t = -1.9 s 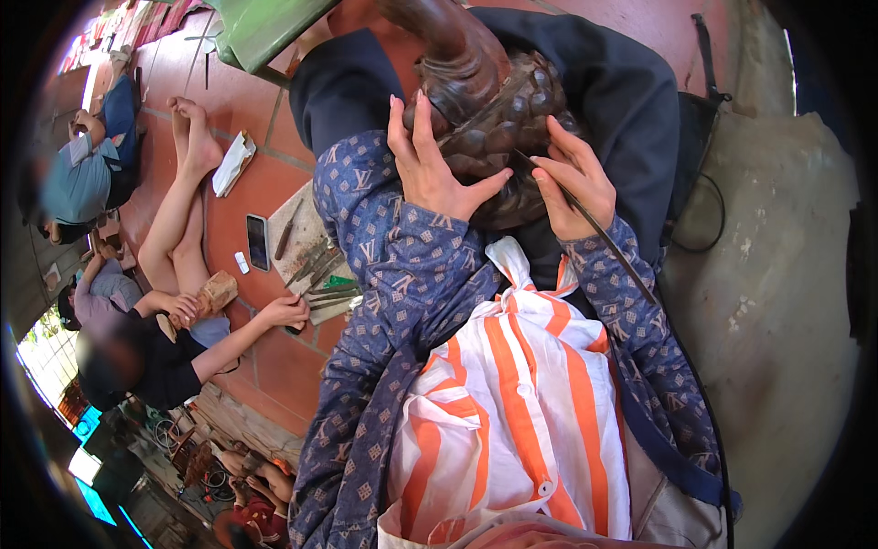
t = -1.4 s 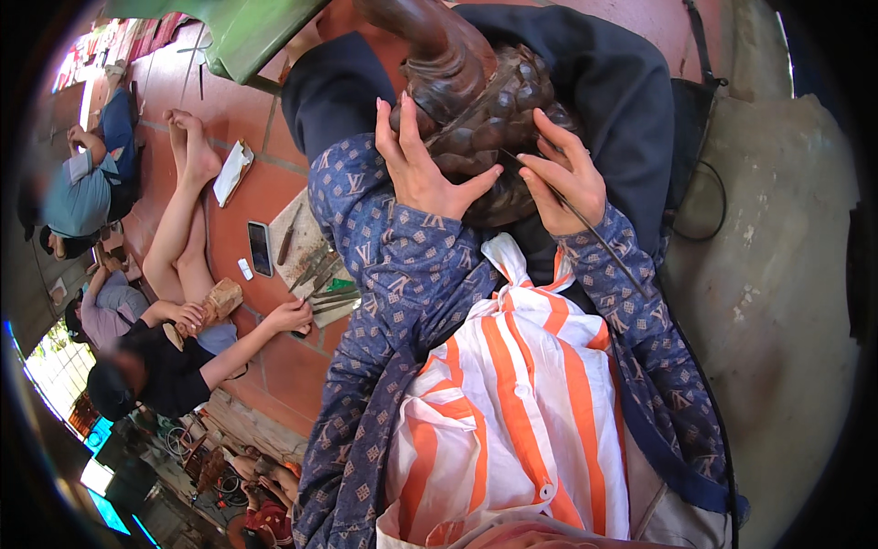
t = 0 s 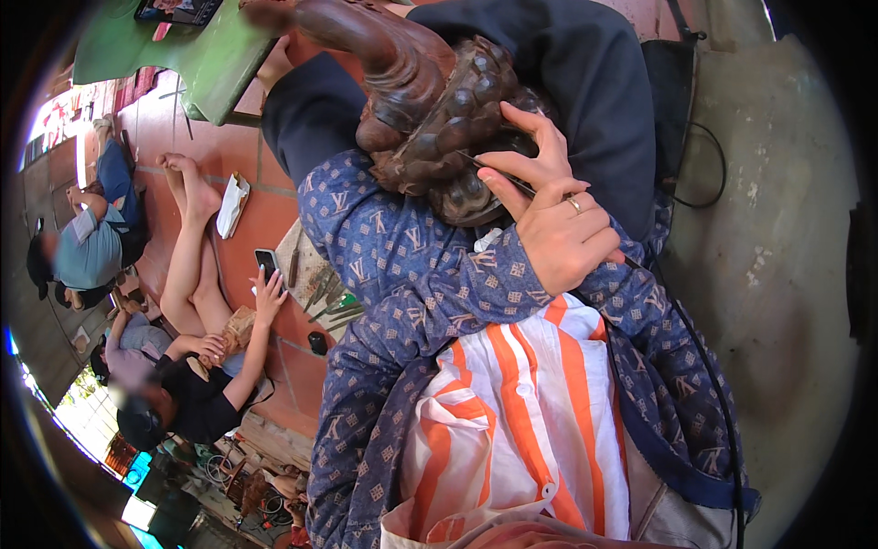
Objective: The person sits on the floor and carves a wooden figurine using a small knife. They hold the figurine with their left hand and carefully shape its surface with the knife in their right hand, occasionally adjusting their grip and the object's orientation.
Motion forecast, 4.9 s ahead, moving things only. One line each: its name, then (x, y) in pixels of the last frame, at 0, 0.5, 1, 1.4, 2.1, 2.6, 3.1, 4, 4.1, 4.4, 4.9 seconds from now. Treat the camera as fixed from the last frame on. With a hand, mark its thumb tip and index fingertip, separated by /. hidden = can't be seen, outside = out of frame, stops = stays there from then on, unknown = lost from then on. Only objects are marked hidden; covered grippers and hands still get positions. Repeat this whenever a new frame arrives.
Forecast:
flat metal carving knife: (551, 217) (550, 213) (552, 213) (553, 213) (555, 211) (560, 211) (561, 212) (584, 233) (577, 222) (470, 190) (588, 149)
left hand: (612, 263)/(606, 241) (612, 268)/(604, 242) (616, 269)/(606, 243) (617, 270)/(607, 245) (624, 268)/(611, 242) (623, 267)/(611, 242) (625, 276)/(612, 247) (640, 296)/(637, 261) (639, 261)/(630, 231) (424, 114)/(454, 126) (563, 210)/(554, 214)
right hand: (479, 181)/(484, 160) (494, 167)/(494, 136) (478, 176)/(486, 158) (489, 170)/(492, 142) (488, 174)/(492, 134) (502, 175)/(496, 142) (491, 177)/(498, 129) (498, 199)/(497, 183) (505, 212)/(508, 207) (541, 215)/(543, 199) (598, 130)/(553, 117)

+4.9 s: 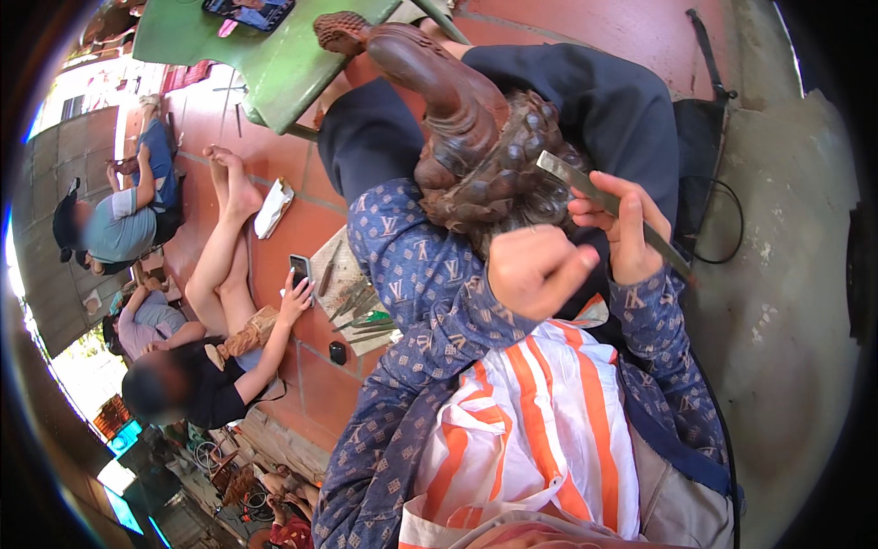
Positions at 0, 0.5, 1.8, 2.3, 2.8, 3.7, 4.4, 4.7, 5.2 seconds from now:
flat metal carving knife: (616, 209) (623, 270) (606, 244) (595, 238) (592, 232) (597, 238) (600, 218) (601, 220) (579, 295)
left hand: (589, 260)/(581, 263) (648, 310)/(655, 272) (664, 294)/(641, 275) (668, 280)/(640, 261) (666, 274)/(646, 261) (668, 276)/(646, 264) (673, 263)/(655, 253) (673, 267)/(651, 253) (606, 352)/(638, 328)
right hand: (626, 194)/(589, 177) (561, 239)/(562, 211) (529, 210)/(536, 200) (521, 209)/(533, 190) (520, 211)/(534, 197) (519, 207)/(535, 192) (523, 194)/(539, 182) (522, 196)/(538, 186) (530, 222)/(540, 202)

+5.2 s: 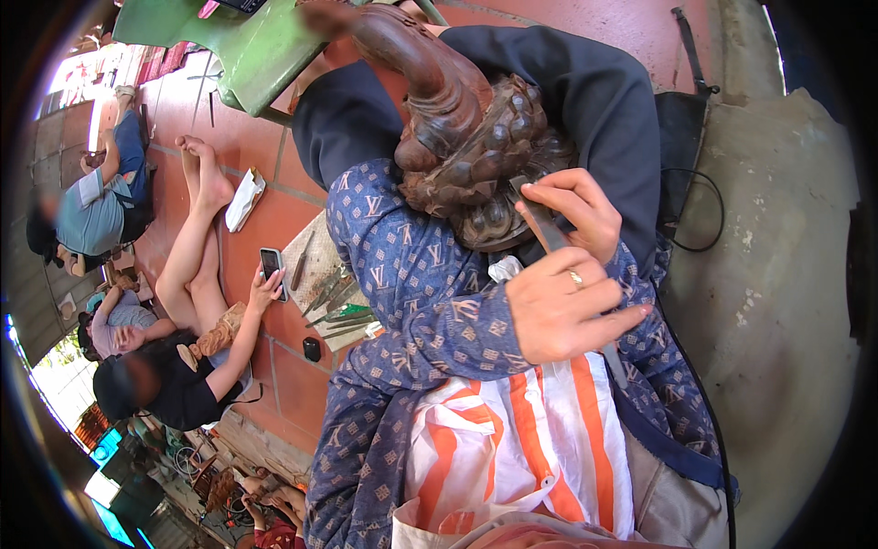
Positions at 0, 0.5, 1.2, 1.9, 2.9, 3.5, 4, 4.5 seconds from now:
flat metal carving knife: (572, 277) (514, 252) (515, 259) (506, 288) (508, 252) (483, 253) (485, 263) (477, 263)
dark wooden Buddha figurine: (460, 126) (461, 122) (460, 122) (458, 120) (459, 106) stops
left hand: (601, 336)/(634, 310) (566, 317)/(529, 302) (563, 309)/(530, 308) (555, 308)/(534, 311) (551, 289)/(533, 298) (501, 253)/(503, 235) (496, 255)/(499, 255) (492, 255)/(492, 260)
right hand: (519, 203)/(531, 183) (494, 195)/(505, 166) (487, 209)/(502, 176) (484, 215)/(493, 185) (485, 203)/(503, 177) (486, 208)/(499, 172) (482, 213)/(495, 172) (485, 217)/(494, 171)

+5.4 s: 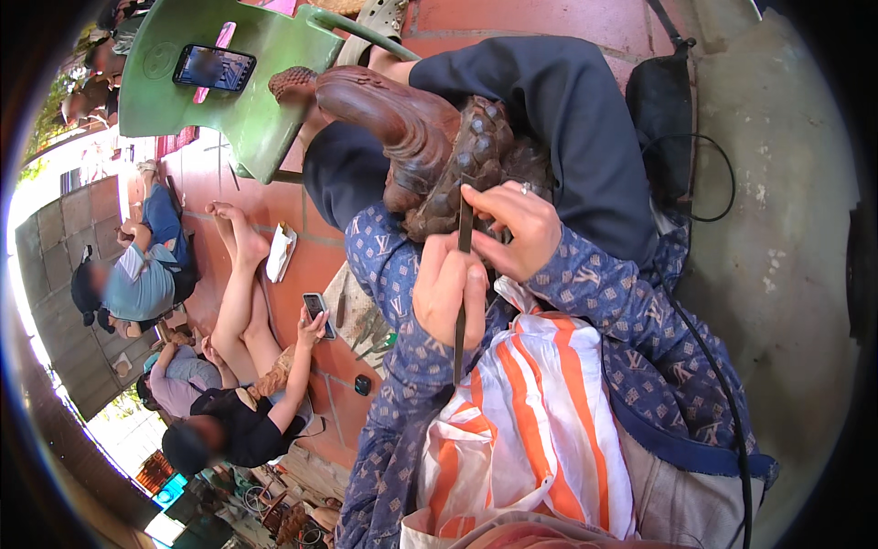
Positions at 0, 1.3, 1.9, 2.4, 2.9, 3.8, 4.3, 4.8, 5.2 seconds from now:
flat metal carving knife: (462, 279) (456, 282) (468, 296) (471, 282) (464, 290) (465, 277) (468, 288) (467, 279) (474, 279)

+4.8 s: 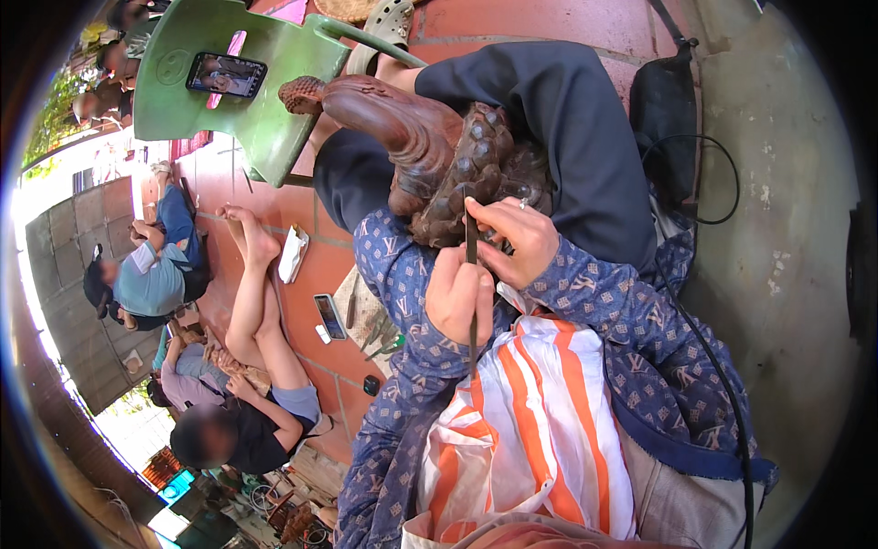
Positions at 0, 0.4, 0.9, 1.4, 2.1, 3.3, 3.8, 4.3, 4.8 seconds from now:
flat metal carving knife: (472, 280) (479, 281) (479, 289) (479, 282) (465, 294) (463, 280) (453, 278) (422, 276) (414, 267)
left hand: (484, 278)/(483, 280) (488, 275)/(488, 279) (488, 282)/(489, 286) (485, 279)/(488, 284) (474, 287)/(479, 290) (470, 281)/(478, 288) (459, 275)/(467, 285) (429, 267)/(441, 281) (414, 259)/(429, 280)
right hand: (482, 243)/(468, 200) (482, 244)/(469, 203) (484, 248)/(471, 208) (482, 247)/(468, 208) (475, 256)/(464, 218) (474, 248)/(461, 209) (470, 245)/(460, 201) (464, 251)/(450, 198) (467, 254)/(450, 197)

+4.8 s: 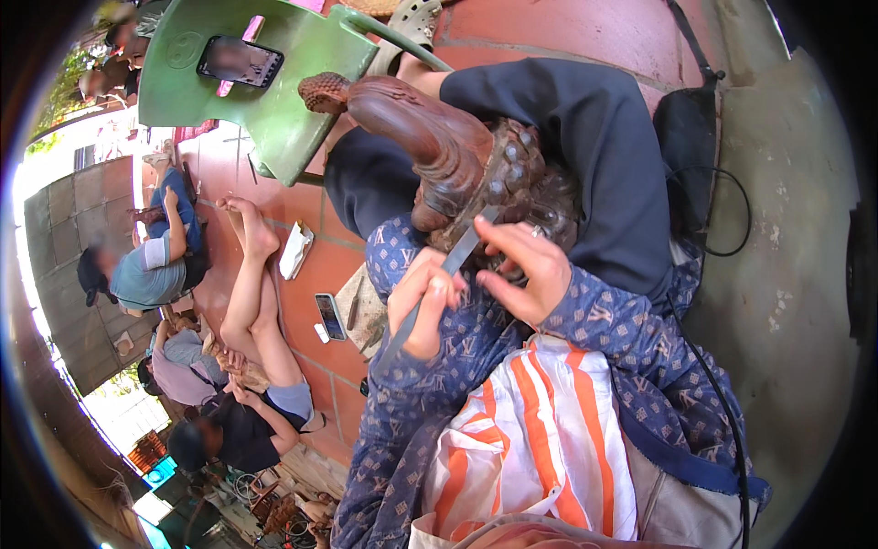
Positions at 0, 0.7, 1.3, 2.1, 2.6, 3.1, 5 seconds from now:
flat metal carving knife: (435, 284) (424, 296) (428, 279) (439, 292) (438, 307) (462, 298) (479, 300)
left hand: (437, 278)/(450, 298) (429, 291)/(440, 311) (470, 231)/(483, 252) (471, 240)/(479, 260) (465, 253)/(480, 265) (483, 247)/(490, 261) (491, 247)/(497, 263)
right hand: (487, 272)/(476, 215) (481, 287)/(467, 230) (493, 280)/(482, 216) (493, 287)/(480, 221) (495, 287)/(476, 231) (505, 274)/(487, 221) (509, 267)/(493, 221)

